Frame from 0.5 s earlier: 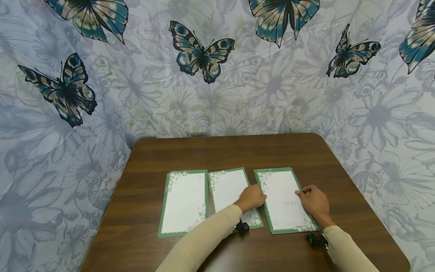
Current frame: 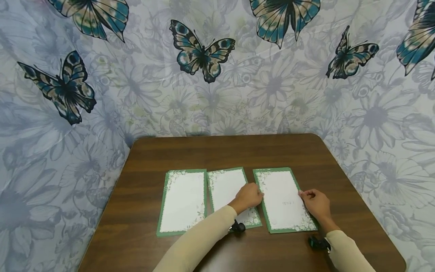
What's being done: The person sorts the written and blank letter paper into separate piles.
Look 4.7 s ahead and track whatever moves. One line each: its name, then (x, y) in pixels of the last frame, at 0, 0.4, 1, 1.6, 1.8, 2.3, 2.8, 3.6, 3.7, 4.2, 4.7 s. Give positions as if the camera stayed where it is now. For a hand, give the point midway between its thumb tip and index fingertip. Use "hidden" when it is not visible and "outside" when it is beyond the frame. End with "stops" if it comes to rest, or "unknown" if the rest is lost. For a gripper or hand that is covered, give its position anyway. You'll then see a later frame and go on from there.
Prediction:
blank green-bordered letter paper: (232, 197) (232, 197) (230, 198) (231, 199) (231, 199) (231, 200) (231, 201) (233, 201) (233, 199) (225, 191) (216, 192)
left hand: (258, 198) (225, 183) (217, 201) (218, 206) (218, 206) (216, 205) (216, 205) (216, 200) (214, 195) (203, 196) (194, 196)
right hand: (303, 195) (287, 196) (236, 203) (238, 197) (245, 187) (254, 183) (254, 183) (247, 185) (247, 183) (241, 178) (235, 184)

